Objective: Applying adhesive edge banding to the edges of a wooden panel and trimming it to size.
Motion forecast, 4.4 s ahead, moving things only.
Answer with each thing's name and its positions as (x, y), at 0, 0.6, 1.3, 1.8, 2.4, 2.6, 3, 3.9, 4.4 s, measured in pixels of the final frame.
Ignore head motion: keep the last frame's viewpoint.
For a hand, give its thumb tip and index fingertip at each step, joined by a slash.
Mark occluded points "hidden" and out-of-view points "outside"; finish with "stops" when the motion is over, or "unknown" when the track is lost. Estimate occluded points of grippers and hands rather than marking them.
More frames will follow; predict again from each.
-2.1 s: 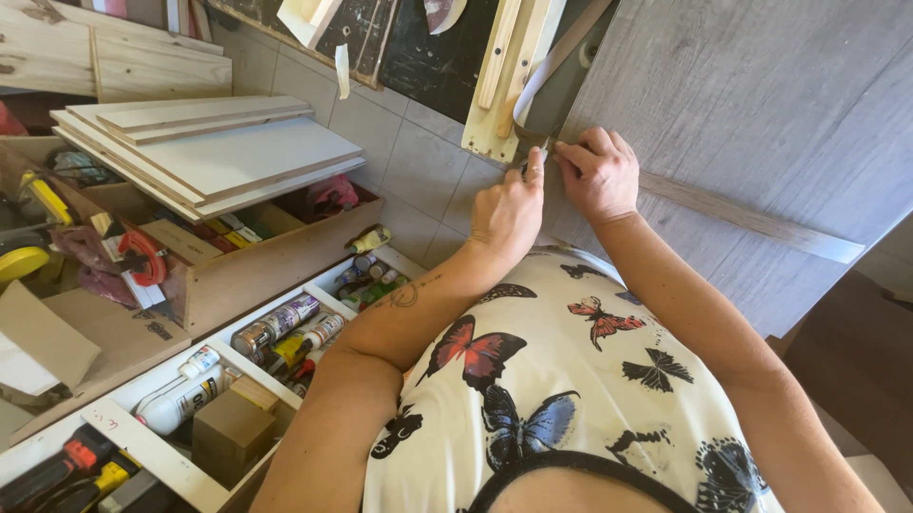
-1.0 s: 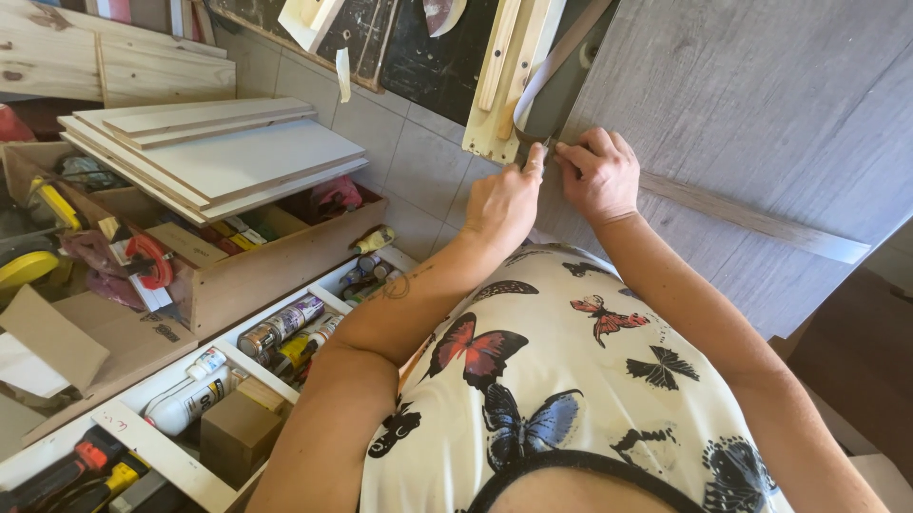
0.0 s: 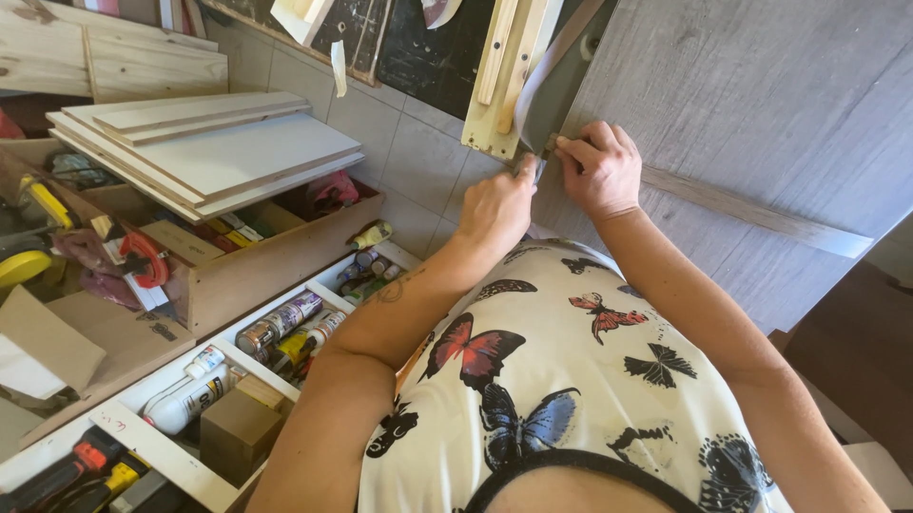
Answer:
snap-off utility knife: (535, 167) (414, 52) (416, 30) stops
coiled roll of edge banding: (559, 43) (559, 43) outside outside outside outside outside outside outside
wood-grain edge banding strip: (730, 204) (719, 204) (707, 204) (714, 199) (778, 218) (777, 214) (758, 204) (771, 194) (760, 107)
left hand: (527, 186)/(528, 157) (420, 77)/(408, 48) (507, 39)/(484, 10) (556, 63)/(547, 65) (680, 188)/(680, 189) (702, 193)/(694, 187) (713, 188)/(702, 182) (711, 184)/(710, 175) (654, 129)/(655, 129)
right hand: (559, 146)/(563, 150) (558, 149)/(565, 135) (565, 150)/(572, 141) (563, 145)/(570, 136) (565, 177)/(567, 178) (569, 196)/(574, 201) (716, 232)/(720, 230) (761, 236)/(815, 204) (838, 169)/(836, 167)

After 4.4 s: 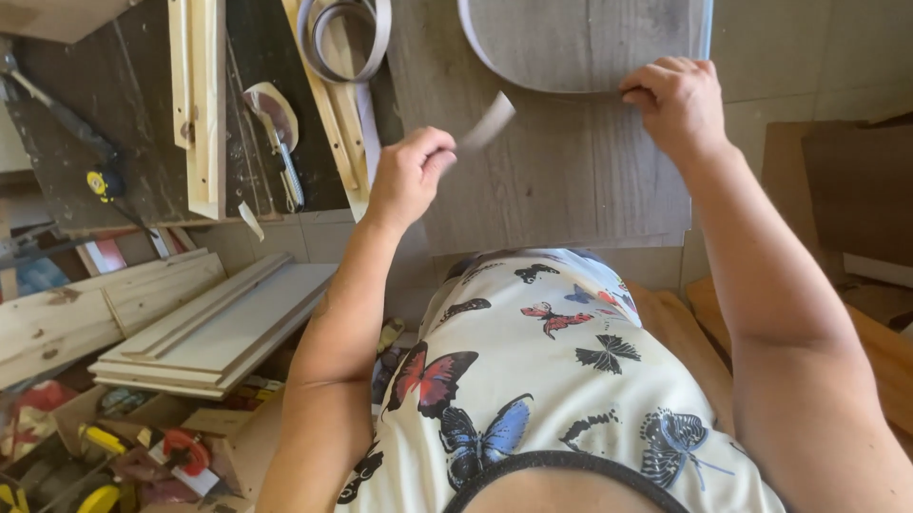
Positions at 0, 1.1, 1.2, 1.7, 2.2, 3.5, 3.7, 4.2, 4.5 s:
coiled roll of edge banding: (344, 36) (350, 66) (349, 66) (347, 80) (360, 92) (364, 82) stops
wood-grain edge banding strip: (525, 86) (560, 89) stops
left hand: (446, 146)/(445, 146) (513, 194)/(504, 200) (512, 194)/(503, 199) (444, 199)/(435, 213) (431, 200)/(423, 209) stops
right hand: (632, 89)/(627, 89) (672, 163)/(696, 152) (670, 162)/(696, 151) (672, 158)/(694, 151) (684, 156)/(709, 145) (707, 163)/(733, 152) (706, 162)/(733, 150) (704, 162)/(728, 154) (703, 159)/(728, 156)

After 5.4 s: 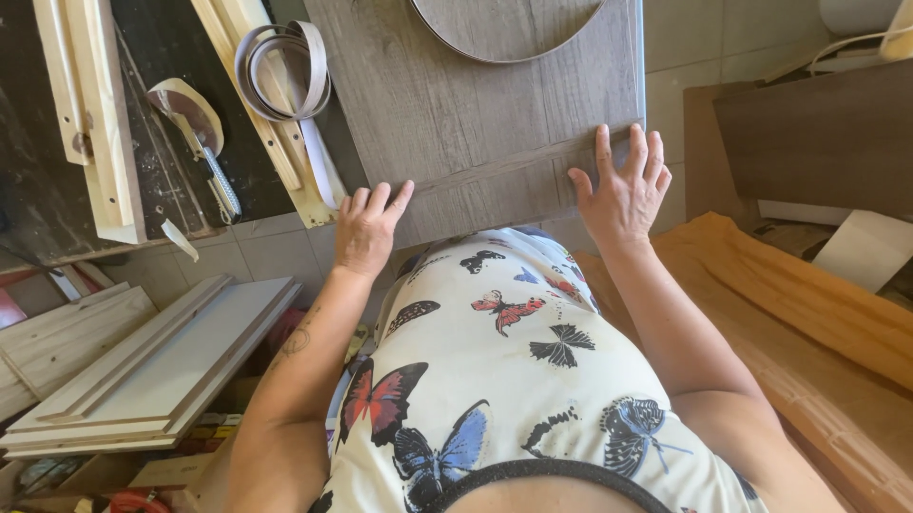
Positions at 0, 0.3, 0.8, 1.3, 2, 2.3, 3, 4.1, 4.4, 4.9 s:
snap-off utility knife: (218, 181) (218, 181) (218, 181) (218, 181) (271, 222) (338, 244) (357, 235) (356, 233) (356, 234) (318, 243)
wood-grain edge banding strip: (506, 162) (499, 165) (493, 173) (468, 187) (469, 184) (486, 178) (493, 174) (491, 175) (495, 173) (488, 176)
left hand: (392, 206)/(412, 190) (398, 223)/(414, 192) (404, 220)/(413, 193) (354, 229)/(354, 238) (261, 247)/(261, 242) (353, 274)/(335, 248) (375, 266)/(349, 236) (369, 270)/(351, 232) (366, 272)/(353, 235) (344, 266)/(313, 246)
right hand: (570, 170)/(600, 132) (566, 175)/(592, 131) (397, 204)/(391, 205) (374, 212)/(369, 209) (369, 208)/(368, 211) (380, 210)/(376, 210) (376, 210)/(373, 211) (378, 212)/(373, 211) (378, 211)/(373, 210) (380, 218)/(381, 201)

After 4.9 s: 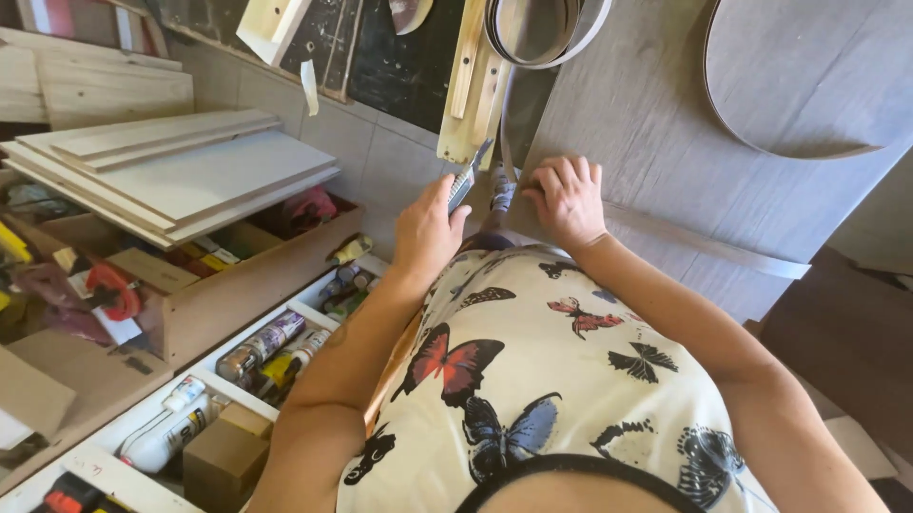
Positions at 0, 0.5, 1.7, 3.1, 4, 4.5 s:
snap-off utility knife: (464, 182) (397, 96) hidden (398, 66) stops
coiled roll of edge banding: (542, 21) (542, 21) (534, 42) (501, 53) (493, 62) (505, 73)
wood-grain edge banding strip: (671, 231) (816, 6) (727, 41) stops
left hand: (468, 215)/(452, 179) (401, 121)/(387, 89) (460, 89)/(460, 82) (538, 186)/(529, 188) (494, 172)/(486, 178) (530, 185)/(518, 181)
right hand: (524, 193)/(537, 179) (654, 7)/outside (677, 236)/(691, 241) (769, 269)/(787, 270) (769, 265)/(784, 271) (783, 270)/(796, 276)

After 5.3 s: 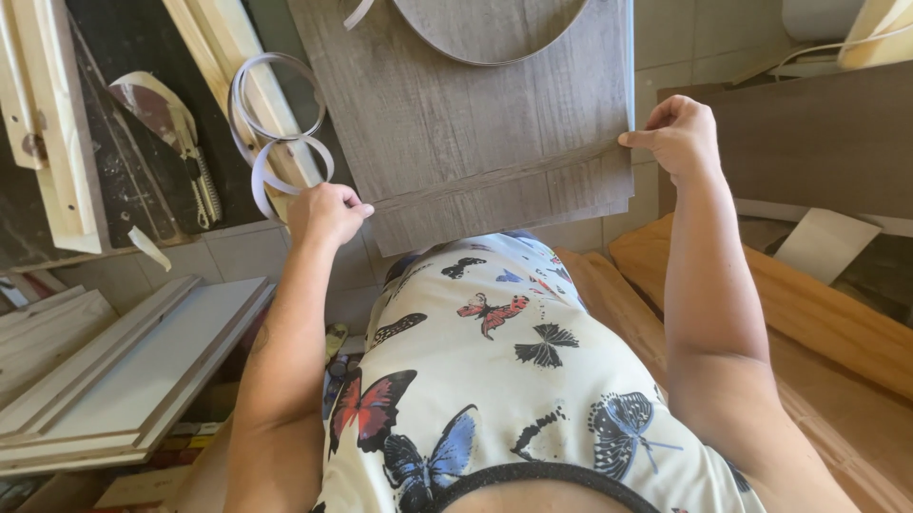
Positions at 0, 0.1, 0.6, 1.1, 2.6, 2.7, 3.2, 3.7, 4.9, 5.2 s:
snap-off utility knife: (200, 182) (200, 182) (200, 182) (200, 182) (200, 182) (200, 182) (200, 182) (200, 182) (333, 248) (335, 247)
coiled roll of edge banding: (281, 121) (279, 122) (275, 120) (271, 127) (260, 130) stops
wood-grain edge banding strip: (496, 175) (498, 174) (495, 174) (508, 174) (554, 157) (552, 154) (503, 176) (476, 181) (496, 178) (496, 178)
left hand: (366, 212)/(363, 217) (366, 211)/(362, 216) (365, 209)/(362, 215) (362, 207)/(360, 208) (540, 184)/(565, 156) (544, 181)/(571, 153) (462, 184)/(461, 162) (229, 176)/(185, 174) (360, 271)/(343, 244) (364, 271)/(346, 245)
right hand: (627, 147)/(648, 131) (618, 148)/(641, 132) (542, 174)/(541, 162) (421, 201)/(417, 199) (352, 214)/(359, 207) (349, 214)/(356, 210) (352, 228)/(355, 227) (352, 212)/(355, 215) (369, 211)/(369, 213) (373, 210)/(372, 214)

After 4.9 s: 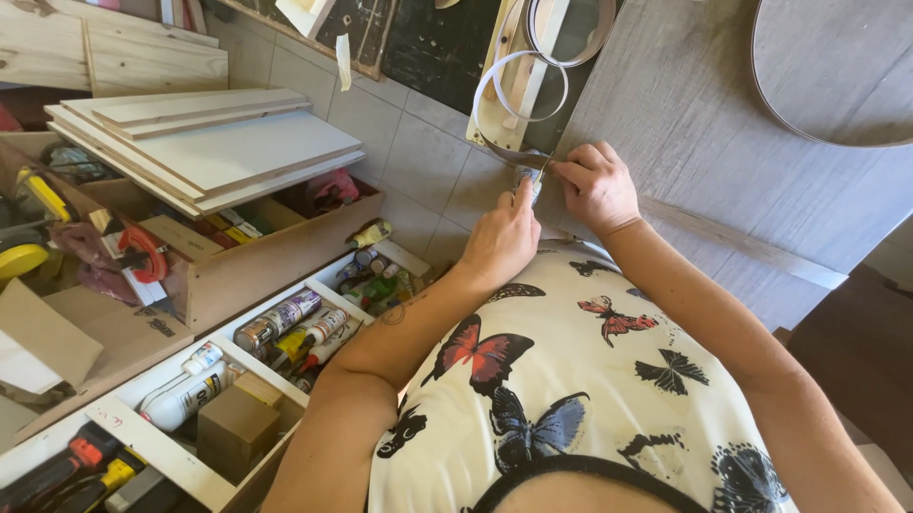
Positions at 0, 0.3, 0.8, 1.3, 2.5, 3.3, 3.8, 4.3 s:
snap-off utility knife: (529, 182) (530, 182) (532, 182) (531, 185) (478, 170) (421, 23) stops
wood-grain edge banding strip: outside outside outside outside outside outside outside (661, 35)
wood-grain edge banding strip: (702, 227) (699, 226) (700, 228) (699, 229) (700, 225) (722, 267) (871, 211) (874, 179)
left hand: (526, 216)/(527, 182) (528, 218)/(528, 184) (530, 215)/(529, 180) (527, 210)/(525, 175) (470, 200)/(484, 169) (516, 9)/outside outside (629, 181)/(618, 171)
right hand: (558, 167)/(557, 168) (560, 168)/(557, 171) (559, 170)/(555, 171) (559, 167)/(553, 168) (556, 171)/(552, 167) (621, 143)/(638, 131) (747, 100)/(761, 93) (698, 130)/(710, 118)

